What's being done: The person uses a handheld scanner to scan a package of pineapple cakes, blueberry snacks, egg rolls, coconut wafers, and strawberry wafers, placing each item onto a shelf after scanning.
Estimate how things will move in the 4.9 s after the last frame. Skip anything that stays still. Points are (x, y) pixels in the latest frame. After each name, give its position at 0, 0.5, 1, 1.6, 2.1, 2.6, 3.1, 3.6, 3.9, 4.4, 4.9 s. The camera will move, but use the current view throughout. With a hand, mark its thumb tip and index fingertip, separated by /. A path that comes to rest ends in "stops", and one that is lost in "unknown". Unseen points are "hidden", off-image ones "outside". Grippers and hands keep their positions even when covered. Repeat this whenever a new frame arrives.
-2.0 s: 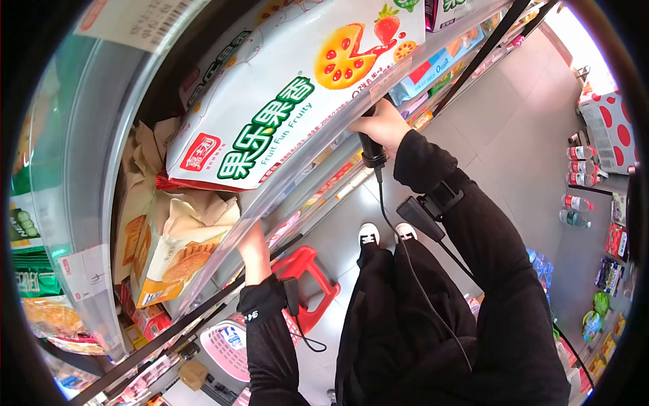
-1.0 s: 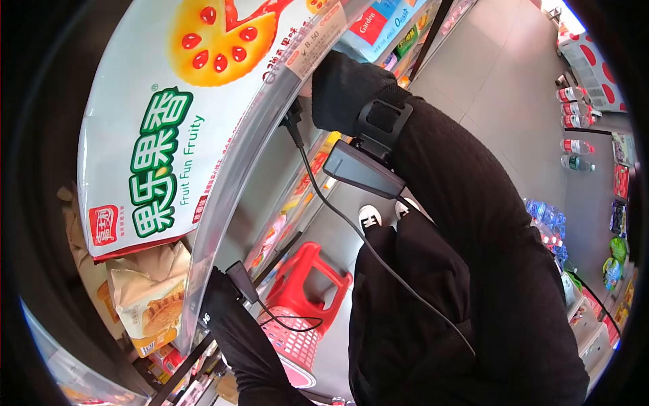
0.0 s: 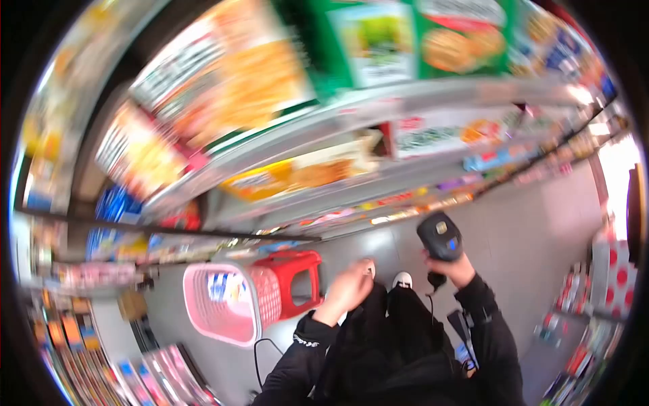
black handheld barcode scanner: (439, 240) (269, 323) (218, 279) (207, 293) (188, 336) (313, 378) (394, 378) (411, 375) (420, 373) (423, 369) (474, 263)
blue and white wafer pack: (227, 288) (227, 288) (227, 288) (215, 297) (177, 312) (229, 326) (302, 328) (318, 325) (315, 323) (316, 320) (392, 278)
left hand: (369, 279)/(370, 262) (251, 325)/(253, 317) (229, 301)/(233, 298) (214, 303)/(222, 298) (184, 315)/(192, 305) (233, 322)/(268, 315) (305, 329)/(353, 311) (319, 326)/(367, 307) (318, 322)/(367, 307) (318, 322)/(364, 303) (368, 284)/(374, 273)
right hand: (429, 265)/(427, 249) (278, 341)/(269, 324) (221, 292)/(224, 285) (211, 305)/(211, 296) (194, 354)/(185, 336) (330, 399)/(307, 372) (409, 395)/(393, 373) (426, 390)/(413, 369) (436, 389)/(420, 367) (441, 386)/(423, 362) (456, 289)/(457, 270)

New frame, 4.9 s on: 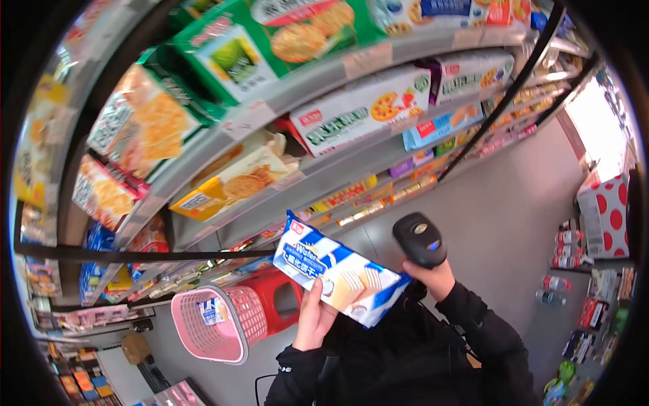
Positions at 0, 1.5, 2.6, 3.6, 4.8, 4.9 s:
black handheld barcode scanner: (420, 241) hidden (349, 284) (208, 304) (228, 359) (252, 366)
blue and white wafer pack: (213, 310) (213, 310) (213, 310) (212, 312) (185, 345) (200, 340)
left hand: (317, 281)/(324, 269) (281, 176)/(276, 167) (299, 333)/(295, 321) (216, 316)/(221, 315) (187, 347)/(202, 332) (203, 344)/(221, 329)
right hand: (405, 270)/(404, 251) (359, 119)/(363, 117) (351, 303)/(345, 289) (210, 312)/(215, 306) (241, 378)/(223, 354) (266, 386)/(246, 361)

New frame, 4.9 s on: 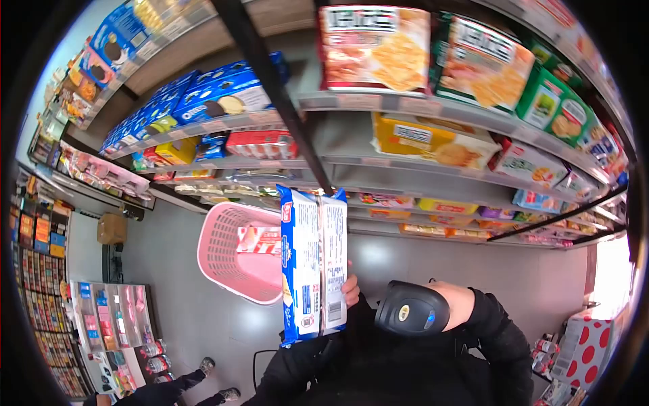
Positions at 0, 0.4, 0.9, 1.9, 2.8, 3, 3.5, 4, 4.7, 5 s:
black handheld barcode scanner: (412, 310) (458, 332) (480, 333) (510, 225) (497, 208) (497, 206) (511, 204) (512, 199) (503, 249) (470, 265)
blue and white wafer pack: (313, 264) (405, 264) (430, 269) (465, 201) (459, 194) (444, 192) (474, 194) (469, 190) (463, 188) (463, 188)
left hand: (311, 270)/(351, 263) (398, 270)/(436, 267) (423, 278)/(456, 272) (466, 208)/(465, 207) (450, 184)/(447, 187) (427, 178)/(424, 174) (445, 183)/(437, 178) (445, 188)/(440, 177) (413, 249)/(409, 237) (351, 274)/(349, 264)
right hand: (421, 334)/(403, 304) (467, 347)/(464, 327) (487, 348)/(481, 326) (503, 235)/(507, 223) (489, 212)/(494, 206) (490, 211)/(494, 204) (502, 206)/(504, 200) (504, 195)/(504, 190) (491, 261)/(492, 252) (465, 281)/(463, 270)

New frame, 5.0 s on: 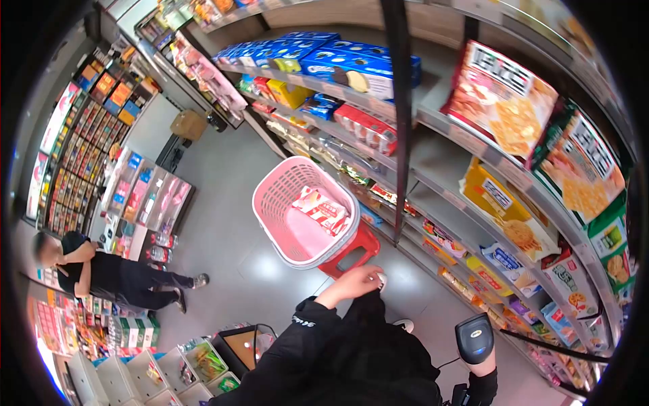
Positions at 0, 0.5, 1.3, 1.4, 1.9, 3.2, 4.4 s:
black handheld barcode scanner: (474, 339) (398, 265) (341, 203) (333, 193) (347, 219) (468, 388) (479, 383)
red and white wafer pack: (321, 210) (321, 210) (308, 203) (300, 200) (319, 207) (415, 348) (410, 341)
left hand: (377, 282)/(381, 272) (312, 216)/(314, 217) (305, 203)/(306, 204) (297, 200)/(299, 200) (298, 202)/(325, 201) (418, 341)/(433, 364) (407, 337)/(426, 360)
right hand: (460, 349)/(465, 338) (386, 281)/(391, 270) (331, 217)/(335, 206) (321, 206)/(328, 195) (324, 237)/(325, 210) outside/(468, 388) (470, 404)/(478, 381)

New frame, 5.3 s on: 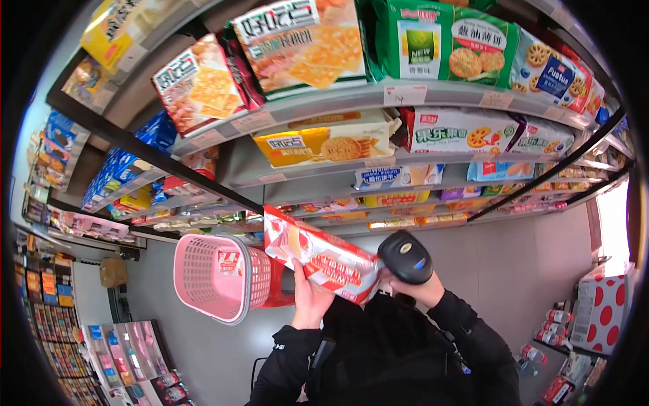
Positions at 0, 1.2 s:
black handheld barcode scanner: (405, 258) (347, 220)
red and white wafer pack: (321, 256) (290, 243)
left hand: (294, 260)/(321, 247) (284, 233)/(291, 233)
right hand: (392, 284)/(392, 264) (340, 240)/(340, 223)

